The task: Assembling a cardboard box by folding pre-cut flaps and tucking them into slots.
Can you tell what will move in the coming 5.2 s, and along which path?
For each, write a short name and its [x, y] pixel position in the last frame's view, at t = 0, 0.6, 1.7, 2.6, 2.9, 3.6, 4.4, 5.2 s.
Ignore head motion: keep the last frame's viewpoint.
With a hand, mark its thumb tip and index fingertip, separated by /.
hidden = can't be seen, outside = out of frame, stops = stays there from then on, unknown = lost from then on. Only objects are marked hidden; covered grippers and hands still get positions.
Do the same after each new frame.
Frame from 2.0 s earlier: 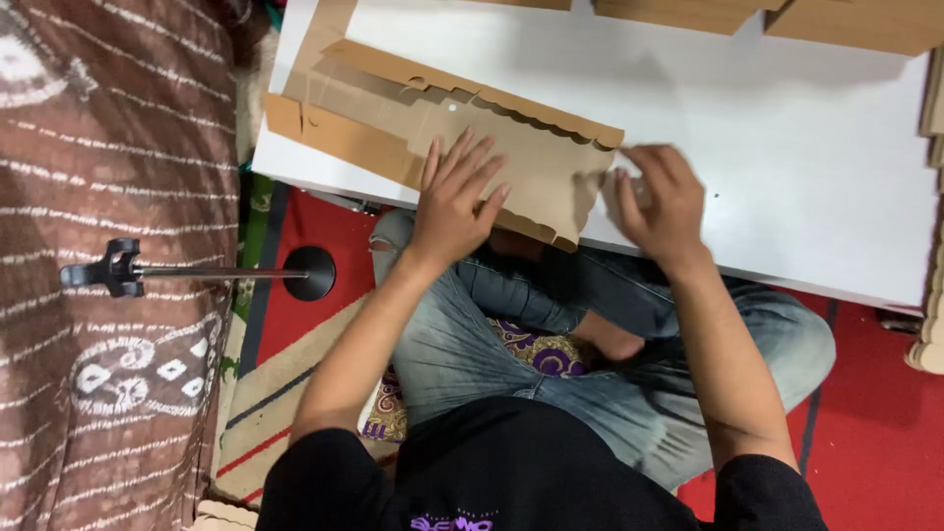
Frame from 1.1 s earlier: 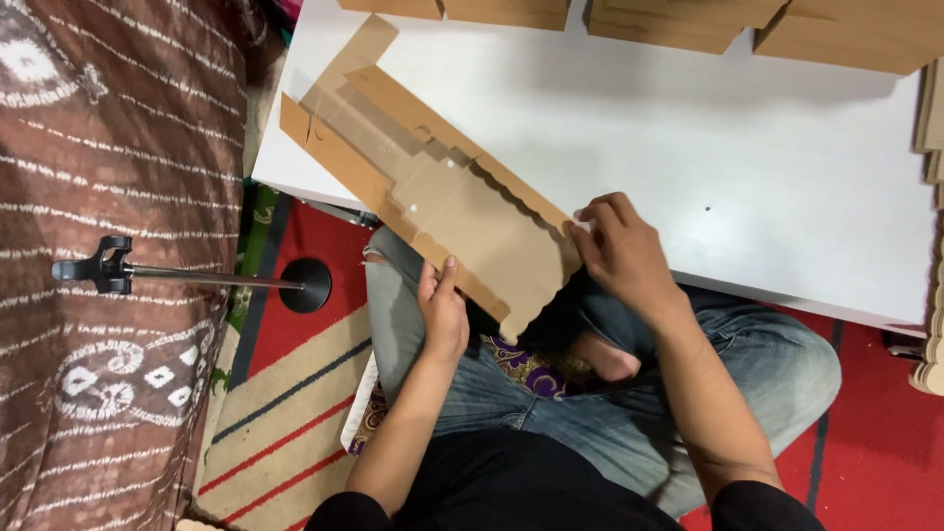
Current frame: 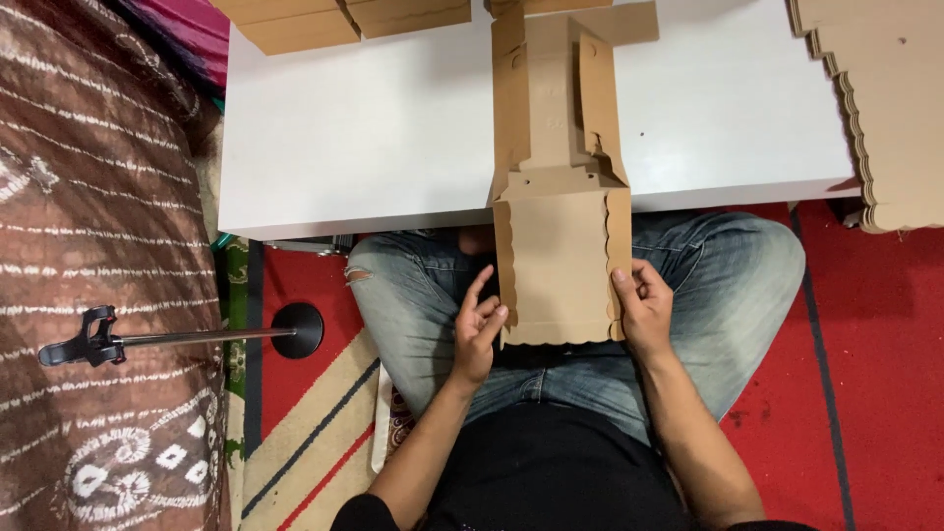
brown pre-cut cardboard box blank: [559, 180] [555, 196] [559, 162] stops
left hand: [501, 308]/[486, 273] [493, 302]/[494, 293] [523, 296]/[500, 298] [520, 278]/[529, 290] [550, 280]/[545, 288] [545, 274]/[548, 293] [510, 268]/[550, 317] [500, 278]/[544, 318]
right hand: [621, 271]/[616, 267] [616, 312]/[613, 293] [620, 285]/[651, 268] [603, 275]/[605, 293] [593, 277]/[603, 306] [622, 266]/[615, 307] [659, 273]/[620, 305] [643, 270]/[618, 315]

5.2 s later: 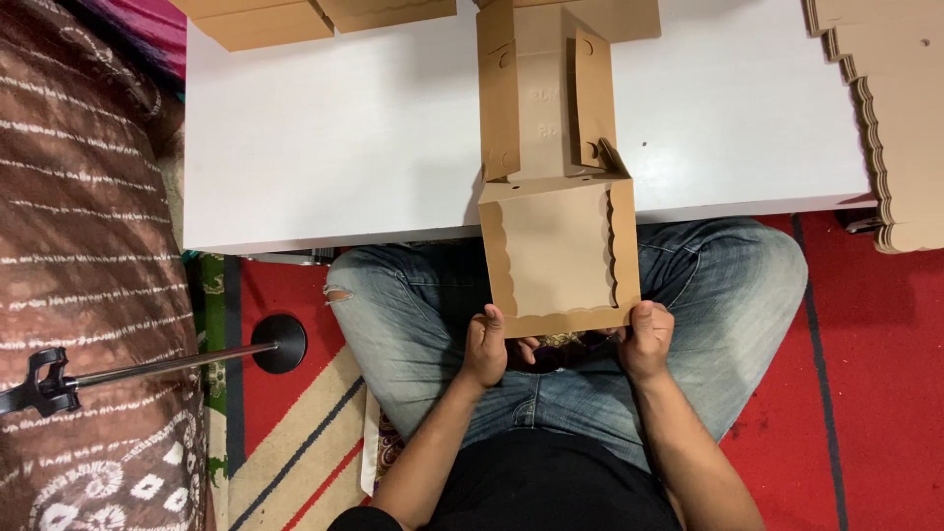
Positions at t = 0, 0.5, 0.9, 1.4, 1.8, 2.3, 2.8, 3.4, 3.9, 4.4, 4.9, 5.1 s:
left hand: [489, 304]/[536, 345] [531, 318]/[536, 347] [550, 322]/[546, 344] [556, 322]/[555, 353] [558, 325]/[562, 350] [550, 319]/[559, 355] [528, 316]/[559, 356] [498, 312]/[550, 352] [491, 316]/[538, 350] [476, 316]/[535, 353] [480, 315]/[528, 350] [471, 313]/[531, 350]
right hand: [641, 296]/[614, 342] [612, 304]/[604, 336] [598, 310]/[600, 337] [570, 318]/[576, 348] [566, 323]/[576, 354] [574, 320]/[576, 358] [595, 310]/[575, 353] [621, 314]/[581, 328] [636, 307]/[583, 336] [645, 311]/[589, 335] [653, 319]/[593, 343] [637, 312]/[590, 342]

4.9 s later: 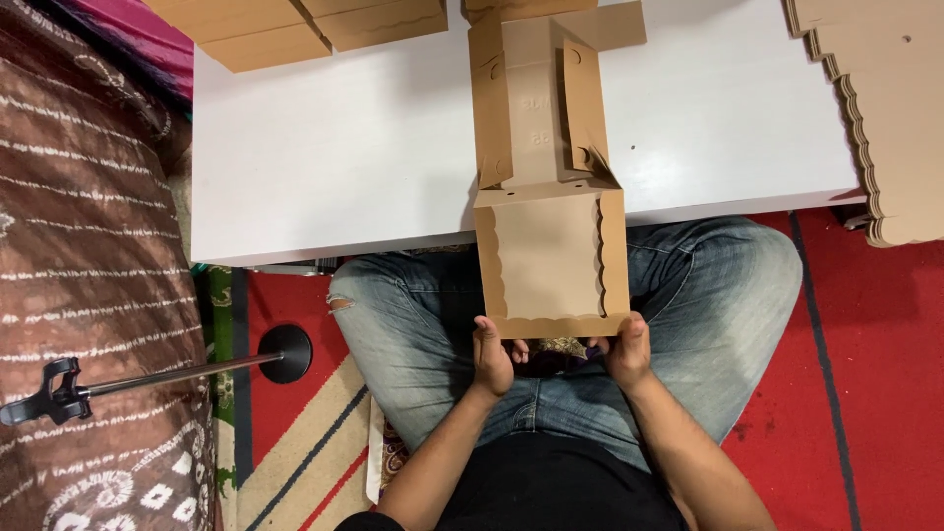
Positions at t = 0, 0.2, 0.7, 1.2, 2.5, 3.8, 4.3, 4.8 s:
left hand: [478, 319]/[526, 352] [467, 316]/[528, 352] [462, 324]/[524, 350] [502, 328]/[510, 322] [488, 362]/[475, 298] [483, 336]/[498, 330] [483, 291]/[488, 290] [515, 271]/[495, 268]
right hand: [647, 318]/[590, 344] [632, 311]/[587, 342] [634, 303]/[597, 340] [615, 318]/[600, 329] [591, 357]/[608, 279] [611, 311]/[616, 326] [619, 282]/[619, 299] [604, 270]/[646, 263]

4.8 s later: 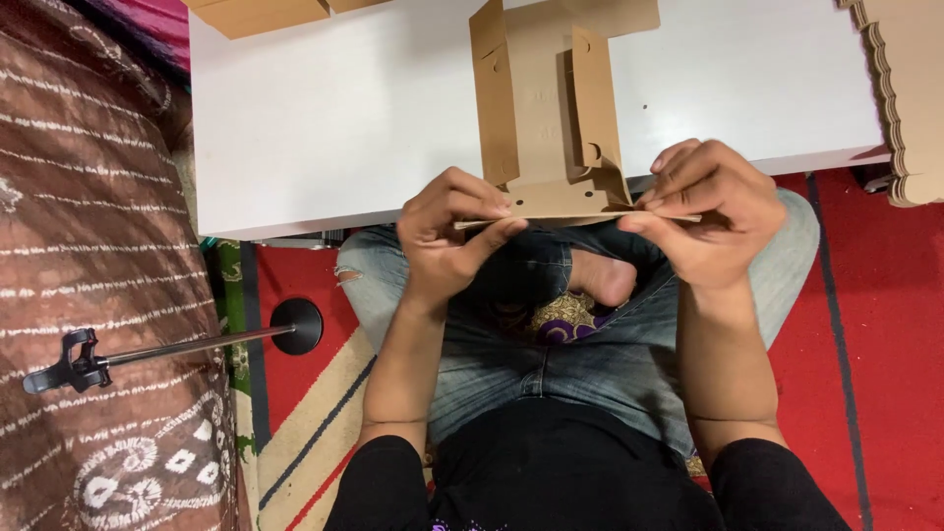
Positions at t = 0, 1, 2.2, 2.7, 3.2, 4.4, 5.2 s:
brown pre-cut cardboard box blank: [550, 140] [559, 135] [559, 162] [565, 172] [562, 177] [549, 176] [545, 167]
left hand: [523, 223]/[502, 220] [573, 245]/[561, 221] [502, 268]/[529, 253] [501, 285]/[535, 265] [490, 231]/[464, 215] [490, 233]/[481, 210] [500, 241]/[499, 240]
right hand: [616, 222]/[660, 213] [593, 222]/[597, 220] [684, 235]/[635, 234] [679, 264]/[634, 252] [651, 300]/[603, 230] [636, 192]/[632, 170] [621, 217]/[624, 213]

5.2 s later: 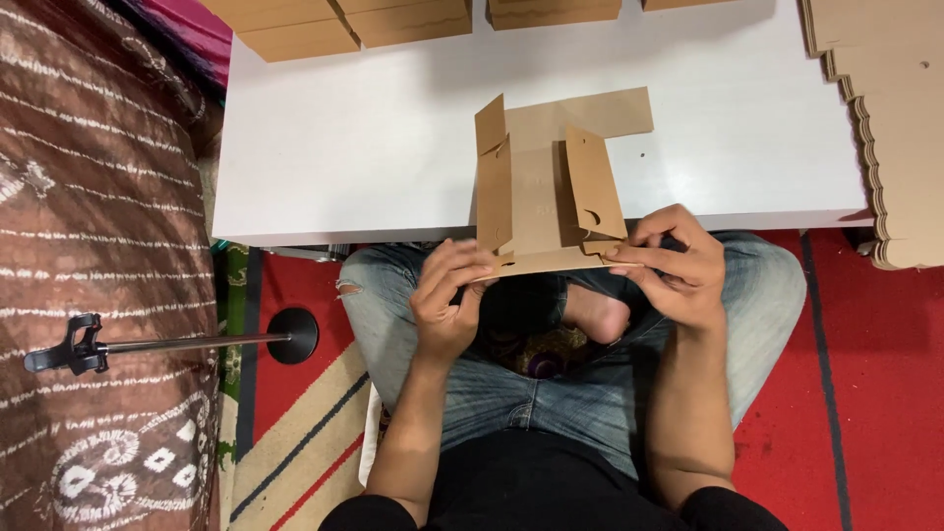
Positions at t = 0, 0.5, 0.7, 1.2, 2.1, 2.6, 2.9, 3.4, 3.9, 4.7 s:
brown pre-cut cardboard box blank: [543, 207] [539, 232] [540, 232] [546, 230] [542, 228] [540, 237] [543, 221] [534, 210] [534, 212] [539, 221]
left hand: [496, 271]/[495, 270] [494, 266]/[495, 267] [505, 265]/[500, 265] [531, 276]/[523, 270] [487, 313]/[500, 253] [475, 272]/[492, 270] [485, 254]/[498, 253] [469, 255]/[477, 259] [479, 254]/[469, 233] [481, 260]/[489, 258]
right hand: [611, 258]/[614, 256] [603, 254]/[607, 256] [590, 254]/[604, 258] [559, 274]/[570, 276] [630, 251]/[609, 251] [631, 255]/[609, 258] [622, 241]/[612, 241] [595, 249]/[588, 242] [598, 239]/[585, 209] [603, 237]/[598, 237]

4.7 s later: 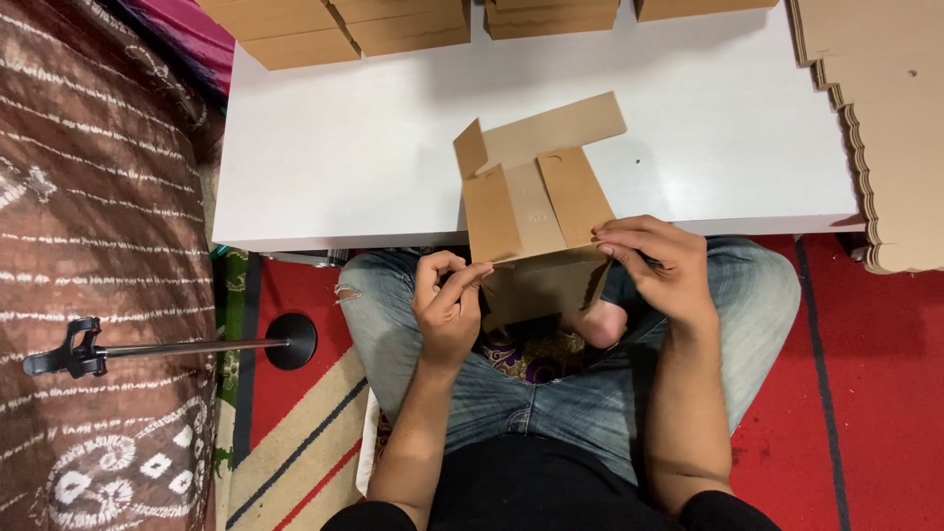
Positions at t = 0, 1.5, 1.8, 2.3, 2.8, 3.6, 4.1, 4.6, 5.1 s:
brown pre-cut cardboard box blank: [537, 224] [548, 274] [556, 307] [560, 314] [559, 315] [565, 287] [564, 305] [562, 344] [533, 358]
left hand: [480, 263]/[488, 261] [533, 313]/[517, 308] [541, 305]/[531, 307] [547, 307]/[545, 304] [546, 302]/[551, 299] [524, 307]/[527, 293] [494, 331]/[512, 308] [462, 293]/[500, 303] [462, 312]/[452, 280]
right hand: [600, 241]/[595, 240] [605, 297]/[624, 292] [607, 281]/[608, 285] [588, 293]/[592, 296] [578, 302]/[580, 303] [634, 289]/[632, 280] [647, 318]/[652, 304] [678, 385]/[685, 358] [637, 468]/[642, 427]

